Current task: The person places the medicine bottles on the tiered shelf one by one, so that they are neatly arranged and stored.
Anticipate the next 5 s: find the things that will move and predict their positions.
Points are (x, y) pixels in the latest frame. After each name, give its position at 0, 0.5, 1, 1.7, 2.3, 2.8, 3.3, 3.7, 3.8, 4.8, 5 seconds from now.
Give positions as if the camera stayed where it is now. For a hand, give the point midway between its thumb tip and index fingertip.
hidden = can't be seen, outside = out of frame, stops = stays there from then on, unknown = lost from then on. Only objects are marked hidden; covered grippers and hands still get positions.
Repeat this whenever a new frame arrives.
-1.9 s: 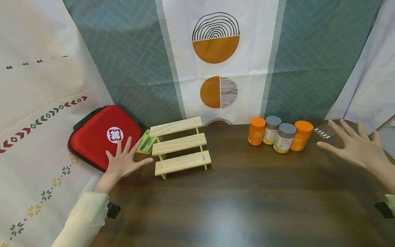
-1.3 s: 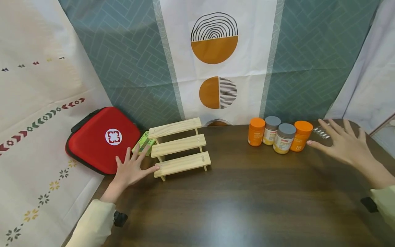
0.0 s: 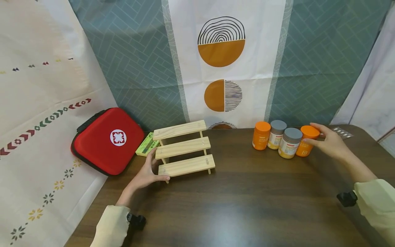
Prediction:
larger orange medicine bottle: (307, 141) (309, 139) (316, 130) (306, 102) (265, 100) (228, 101) (197, 104) (179, 110) (175, 112) (165, 118) (165, 118)
right hand: (306, 131) (310, 129) (320, 118) (309, 88) (265, 86) (227, 88) (193, 91) (174, 99) (169, 101) (159, 108) (161, 109)

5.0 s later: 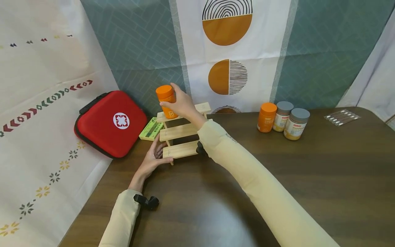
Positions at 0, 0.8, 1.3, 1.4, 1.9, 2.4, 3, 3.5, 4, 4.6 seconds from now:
gray-lidded medicine bottle: (296, 124) (296, 124) (296, 124) (296, 124) (296, 124) (296, 124) (299, 125) (299, 125) (298, 125) (305, 121)
right hand: (165, 92) (200, 103) (233, 114) (238, 114) (283, 104) (299, 103) (296, 113) (296, 114) (295, 115) (300, 110)

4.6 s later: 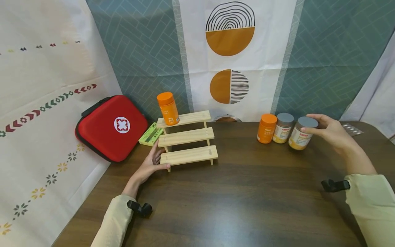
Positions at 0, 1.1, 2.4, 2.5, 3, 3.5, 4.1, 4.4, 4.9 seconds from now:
gray-lidded medicine bottle: (303, 133) (291, 124) (219, 105) (214, 104) (194, 102) stops
right hand: (301, 121) (291, 112) (215, 92) (209, 92) (187, 91) (188, 90) (190, 88) (197, 87) (227, 95)

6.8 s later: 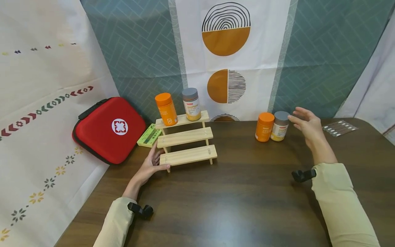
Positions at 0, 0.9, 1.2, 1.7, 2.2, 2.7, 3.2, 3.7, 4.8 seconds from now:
gray-lidded medicine bottle: (280, 126) (281, 126) (281, 126) (285, 125) (293, 121) (296, 115) (291, 110) (282, 109) (226, 126)
right hand: (290, 110) (283, 114) (283, 114) (288, 113) (297, 109) (302, 102) (298, 97) (286, 95) (226, 114)

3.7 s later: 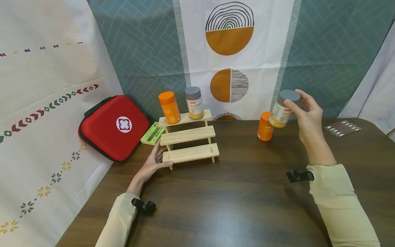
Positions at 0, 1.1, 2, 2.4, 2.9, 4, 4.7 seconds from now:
gray-lidded medicine bottle: (284, 108) (229, 124) (178, 124) (175, 124) stops
right hand: (288, 95) (229, 113) (175, 113) (171, 113) (170, 113) (184, 112) (224, 110)

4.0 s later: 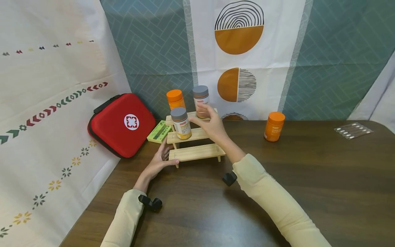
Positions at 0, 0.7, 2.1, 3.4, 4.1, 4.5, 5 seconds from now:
smaller orange medicine bottle: (275, 126) (275, 126) (275, 127) (274, 127) (269, 121) (260, 119) (231, 118)
right hand: (192, 111) (232, 109) (277, 109) (274, 114) (270, 108) (259, 107) (229, 108)

